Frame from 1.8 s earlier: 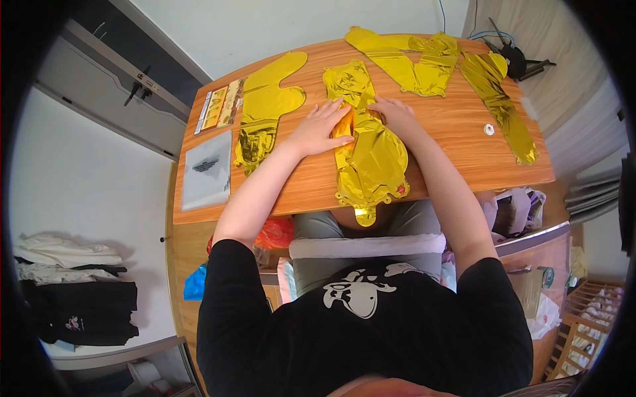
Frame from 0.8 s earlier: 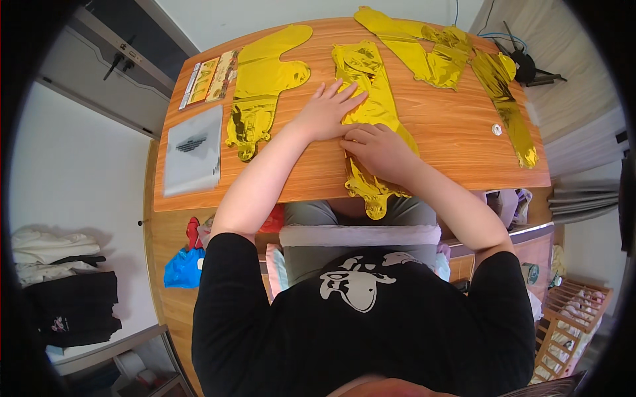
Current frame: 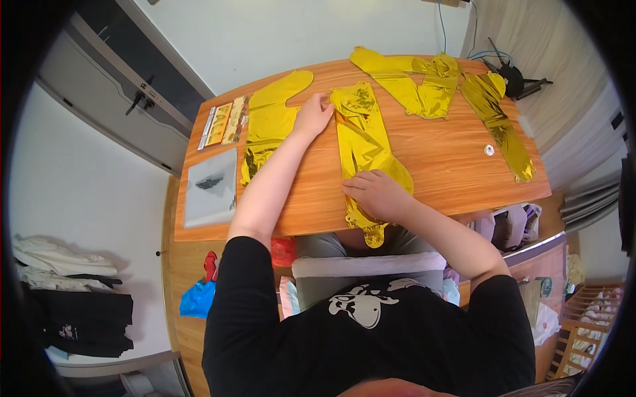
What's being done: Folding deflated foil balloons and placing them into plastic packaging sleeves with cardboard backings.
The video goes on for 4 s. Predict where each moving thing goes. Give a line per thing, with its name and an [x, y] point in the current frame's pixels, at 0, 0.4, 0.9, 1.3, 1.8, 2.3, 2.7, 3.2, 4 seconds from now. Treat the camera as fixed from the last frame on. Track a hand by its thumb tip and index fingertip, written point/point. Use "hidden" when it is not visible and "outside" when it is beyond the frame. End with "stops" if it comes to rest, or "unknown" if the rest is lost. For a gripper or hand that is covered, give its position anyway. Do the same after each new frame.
left hand: [333, 108]/[324, 96] [332, 98]/[329, 90] [335, 124]/[332, 104] [356, 152]/[357, 124] [362, 169]/[365, 137] [367, 173]/[372, 142] [368, 179]/[372, 142] [369, 184]/[373, 142] [365, 173]/[372, 143]
right hand: [359, 199]/[346, 189] [356, 199]/[342, 190] [354, 199]/[344, 191] [354, 199]/[344, 191] [376, 165]/[371, 146] [393, 153]/[389, 134] [402, 178]/[400, 151] [407, 185]/[405, 164] [383, 198]/[381, 192]

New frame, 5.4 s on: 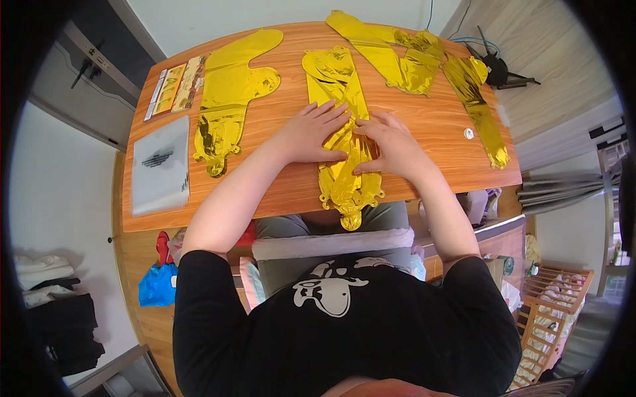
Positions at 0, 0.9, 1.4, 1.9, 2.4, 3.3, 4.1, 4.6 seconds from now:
gold foil balloon with red sticker: [344, 136] [344, 136] [345, 136] [344, 157] [343, 168] [342, 172] [344, 163] [341, 136]
right hand: [360, 170]/[359, 132] [362, 185]/[354, 129] [384, 152]/[371, 144] [381, 218]/[360, 174] [373, 198]/[352, 187] [376, 202]/[362, 188] [367, 205]/[357, 193] [357, 173]/[360, 165]

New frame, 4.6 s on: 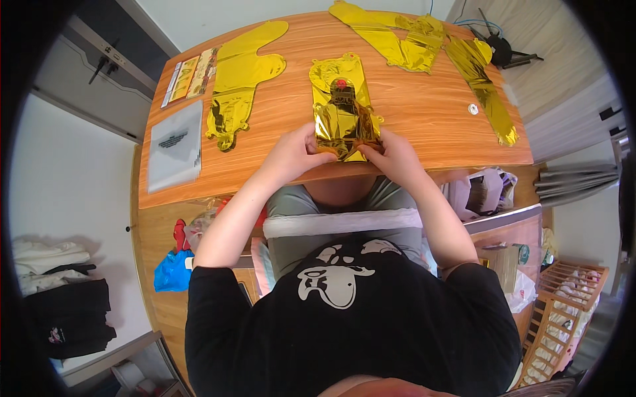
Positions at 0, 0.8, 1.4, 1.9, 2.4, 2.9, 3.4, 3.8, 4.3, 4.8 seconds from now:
gold foil balloon with red sticker: [343, 111] [345, 109] [348, 110] [350, 111] [359, 119] [349, 125] [346, 127] [343, 126] [341, 141] [339, 143]
left hand: [332, 157]/[318, 140] [339, 180]/[341, 151] [342, 189]/[345, 155] [340, 190]/[348, 157] [336, 188]/[344, 163] [322, 185]/[323, 182] [330, 187]/[332, 138] [328, 180]/[333, 133] [306, 180]/[330, 150] [313, 176]/[331, 154]
right hand: [360, 147]/[364, 139] [362, 143]/[372, 111] [380, 154]/[387, 123] [379, 158]/[383, 137] [387, 181]/[384, 171] [387, 182]/[388, 178] [379, 185]/[380, 152] [371, 176]/[367, 134] [379, 172]/[359, 148] [373, 175]/[356, 159]

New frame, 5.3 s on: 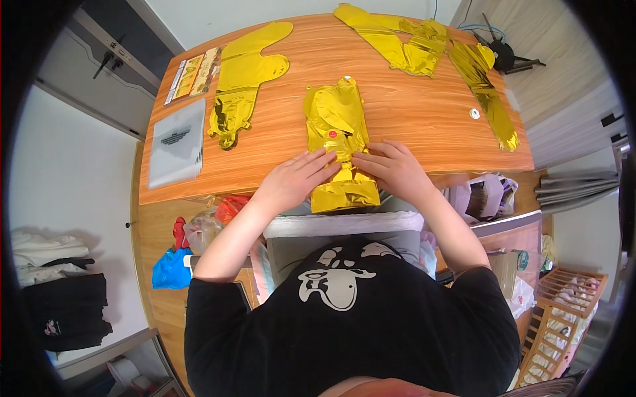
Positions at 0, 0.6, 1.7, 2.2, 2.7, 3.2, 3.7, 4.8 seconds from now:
gold foil balloon with red sticker: [340, 146] [335, 122] [334, 115] [336, 114] [339, 115] [339, 117] [337, 116] [335, 112]
left hand: [315, 181]/[336, 161] [322, 156]/[327, 142] [317, 139]/[301, 104] [325, 129]/[327, 98] [341, 141]/[346, 112] unknown
right hand: [374, 177]/[356, 162] [362, 147]/[364, 141] [356, 121]/[368, 102] [355, 121]/[366, 100] [366, 137]/[379, 102] [373, 142]/[378, 114] [339, 125]/[345, 99] [339, 128]/[346, 100]

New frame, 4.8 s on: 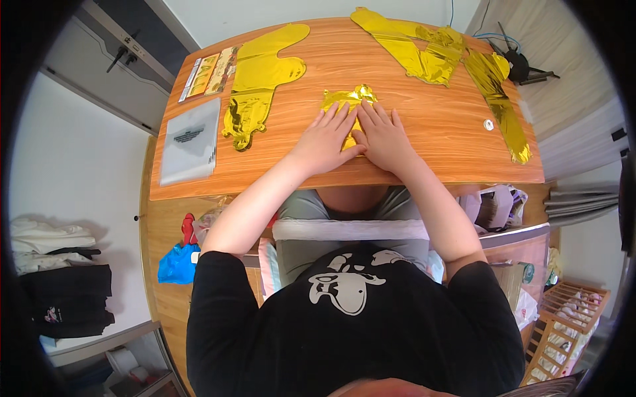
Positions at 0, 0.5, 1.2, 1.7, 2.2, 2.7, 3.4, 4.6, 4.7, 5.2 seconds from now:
gold foil balloon with red sticker: [350, 118] [354, 122] [351, 157] [363, 162] stops
left hand: [363, 150]/[354, 109] [362, 154]/[354, 112] [354, 196]/[367, 171] [341, 162]/[356, 129] [359, 144]/[366, 119] [361, 149]/[369, 121] [364, 151]/[372, 124] unknown
right hand: [353, 134]/[361, 105] [383, 157]/[366, 109] [384, 203]/[371, 144] [390, 168]/[387, 155] [384, 148]/[391, 127] [389, 141]/[381, 132] [385, 142]/[374, 135] [385, 153]/[380, 144] stops

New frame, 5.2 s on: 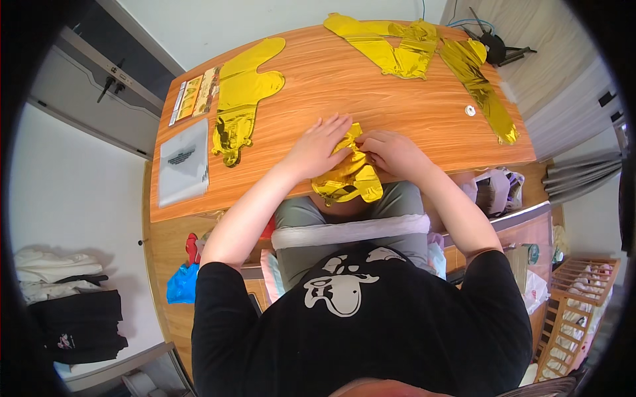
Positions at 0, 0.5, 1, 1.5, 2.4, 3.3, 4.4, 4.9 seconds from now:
left hand: [349, 149]/[350, 117] [349, 147]/[346, 116] [349, 146]/[347, 119] [349, 147]/[349, 120] [349, 147]/[350, 120] [351, 149]/[351, 121] [353, 158]/[361, 127] [351, 180]/[361, 127]
right hand: [370, 154]/[365, 147] [370, 142]/[359, 127] [365, 129]/[357, 122] [367, 131]/[357, 124] [368, 143]/[360, 135] [373, 150]/[363, 142] [377, 165]/[365, 153] [378, 170]/[367, 161]

